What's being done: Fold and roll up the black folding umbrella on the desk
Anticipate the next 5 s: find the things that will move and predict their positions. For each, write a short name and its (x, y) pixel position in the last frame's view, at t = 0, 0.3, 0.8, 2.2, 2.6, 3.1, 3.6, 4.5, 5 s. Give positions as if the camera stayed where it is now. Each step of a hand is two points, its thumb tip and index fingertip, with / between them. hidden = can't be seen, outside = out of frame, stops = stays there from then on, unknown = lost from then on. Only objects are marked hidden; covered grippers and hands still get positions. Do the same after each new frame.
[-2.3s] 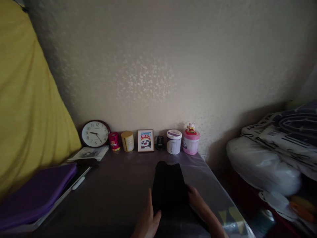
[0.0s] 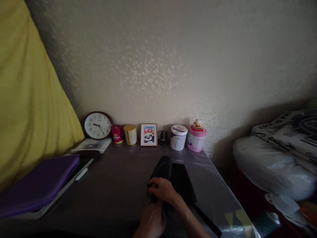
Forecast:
left hand: (161, 214)/(162, 200) (161, 215)/(159, 189) (161, 215)/(155, 187) (162, 212)/(155, 188) (160, 212)/(154, 188) (160, 210)/(154, 189) (162, 209)/(156, 185) (161, 207)/(153, 187) (161, 207)/(155, 190)
right hand: (152, 189)/(149, 184) (162, 184)/(156, 183) (159, 164)/(157, 166) (174, 184)/(175, 177) (161, 185)/(160, 174) (158, 187)/(154, 183) (162, 199)/(154, 203) (157, 164)/(154, 167) (150, 176)/(150, 179)

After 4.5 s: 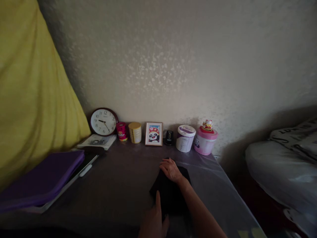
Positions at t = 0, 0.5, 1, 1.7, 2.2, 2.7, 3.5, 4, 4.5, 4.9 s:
right hand: (162, 166)/(159, 168) (154, 180)/(154, 182) (191, 184)/(189, 181) (176, 182)/(172, 179) (189, 181)/(189, 180) (179, 182)/(180, 175) (182, 185)/(180, 186) (159, 178)/(158, 177) (155, 182)/(153, 179) (151, 191)/(147, 191)

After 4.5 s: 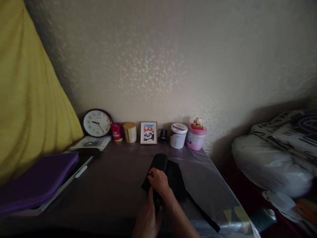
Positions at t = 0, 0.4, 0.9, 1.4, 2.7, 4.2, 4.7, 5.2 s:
right hand: (151, 176)/(149, 174) (147, 184)/(143, 184) (154, 179)/(150, 179) (157, 157)/(155, 157) unknown

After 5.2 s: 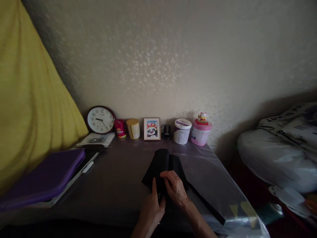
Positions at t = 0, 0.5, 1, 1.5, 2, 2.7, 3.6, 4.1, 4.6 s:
right hand: (165, 178)/(159, 176) (159, 156)/(156, 156) (183, 158)/(181, 158) (181, 168)/(180, 167) (177, 169)/(171, 169) (181, 164)/(180, 165) (161, 154)/(162, 150) (156, 161)/(158, 157) (154, 167)/(151, 163)

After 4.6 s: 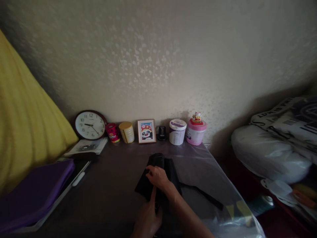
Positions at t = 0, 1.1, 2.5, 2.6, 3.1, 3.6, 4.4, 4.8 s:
left hand: (157, 207)/(153, 187) (158, 205)/(149, 187) (153, 201)/(147, 186) (152, 201)/(146, 186) (153, 202)/(146, 187) (156, 204)/(148, 188) stops
right hand: (149, 174)/(147, 169) (176, 159)/(174, 157) (174, 164)/(173, 167) (174, 165)/(173, 167) (168, 158)/(167, 159) (155, 160)/(157, 157) (148, 168)/(149, 165) (157, 177)/(153, 171)

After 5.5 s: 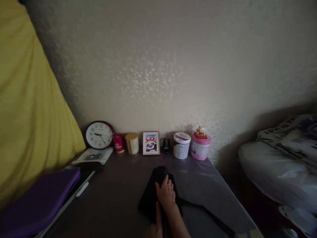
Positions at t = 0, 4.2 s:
black folding umbrella: (158, 194) (173, 197)
right hand: (159, 184)/(166, 176) (174, 182)/(175, 177)

